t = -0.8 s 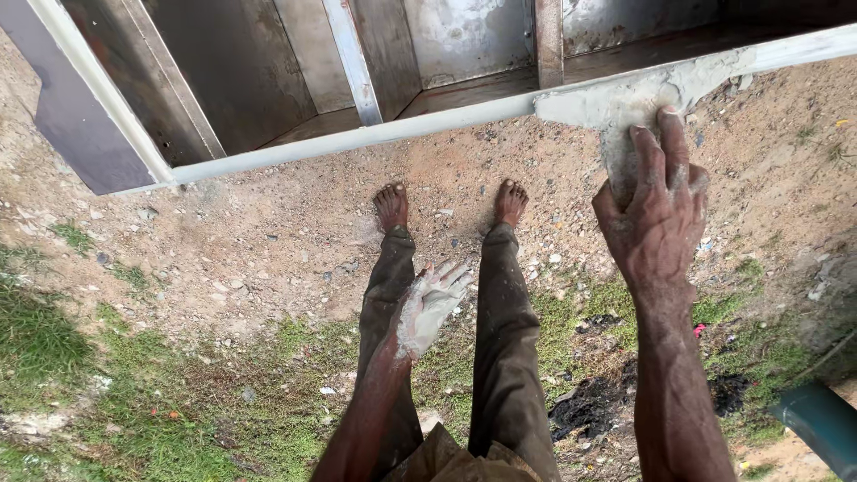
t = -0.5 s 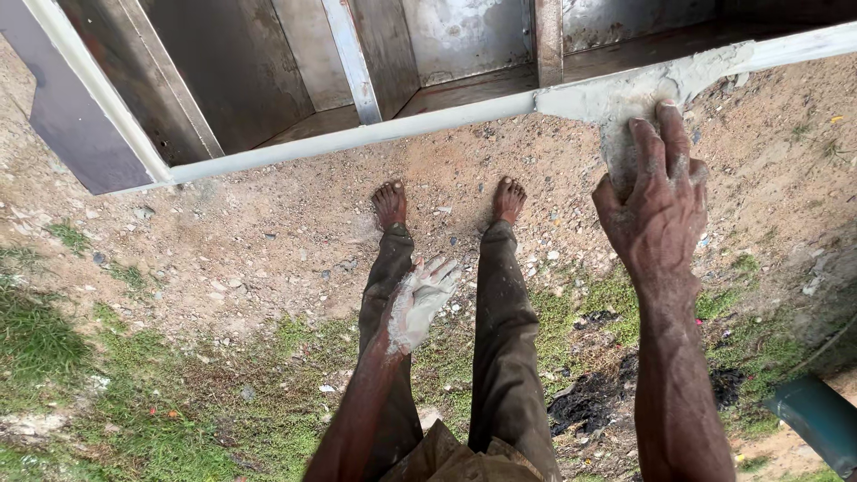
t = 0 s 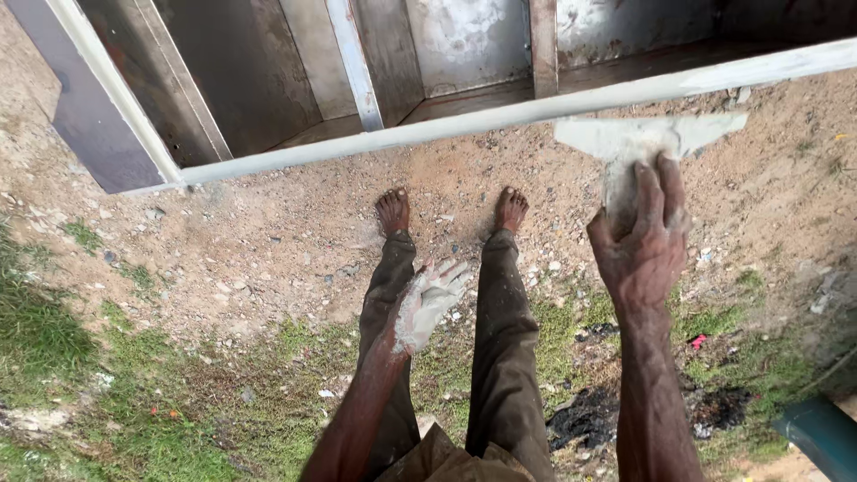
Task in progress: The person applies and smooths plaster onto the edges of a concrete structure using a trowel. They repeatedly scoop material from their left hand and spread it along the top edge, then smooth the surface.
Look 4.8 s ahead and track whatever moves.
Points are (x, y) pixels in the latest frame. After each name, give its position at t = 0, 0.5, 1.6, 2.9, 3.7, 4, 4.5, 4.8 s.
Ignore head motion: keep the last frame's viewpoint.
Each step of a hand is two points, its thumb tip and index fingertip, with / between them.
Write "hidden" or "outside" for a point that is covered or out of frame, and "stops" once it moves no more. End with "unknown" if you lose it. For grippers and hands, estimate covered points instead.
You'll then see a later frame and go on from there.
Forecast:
T-shaped plaster-coated trowel: (640, 153) (622, 121) (657, 152) (700, 108) (686, 113) (654, 160) (623, 273) (553, 287)
left hand: (427, 273)/(451, 263) (414, 274)/(439, 265) (445, 277)/(465, 271) (449, 265)/(475, 259) (453, 264)/(482, 251) (453, 264)/(479, 253) (466, 223)/(525, 212) (444, 233)/(492, 196)
right hand: (610, 204)/(644, 163) (600, 191)/(626, 137) (621, 183)/(656, 160) (670, 186)/(705, 125) (661, 183)/(698, 124) (643, 218)/(654, 179) (606, 338)/(590, 296) (570, 344)/(558, 292)

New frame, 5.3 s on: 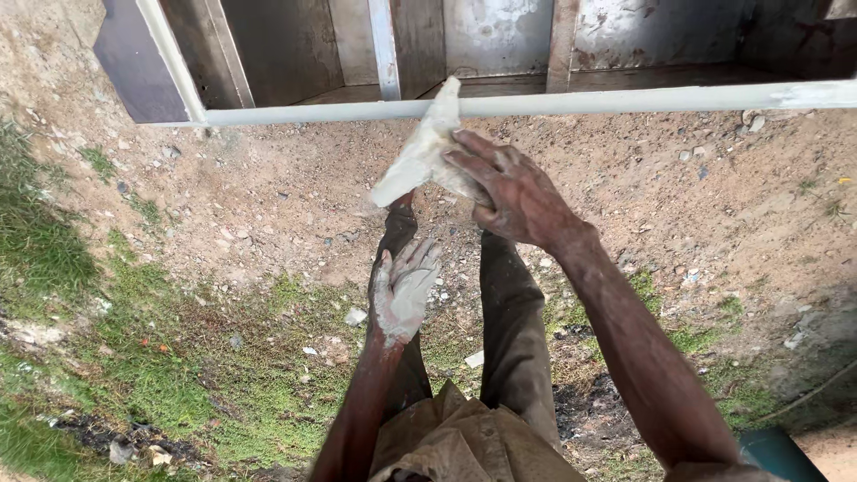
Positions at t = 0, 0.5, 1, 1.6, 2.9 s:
T-shaped plaster-coated trowel: (431, 154) (800, 159) (669, 296) (747, 224) (750, 165)
left hand: (380, 257)/(416, 242) (455, 231)/(495, 213) (539, 208)/(590, 201) (503, 213)/(521, 208) (467, 240)/(487, 237)
right hand: (476, 207)/(448, 154) (775, 230)/(798, 164) (666, 336)/(665, 299) (684, 273)/(737, 233) (695, 225)/(742, 187)

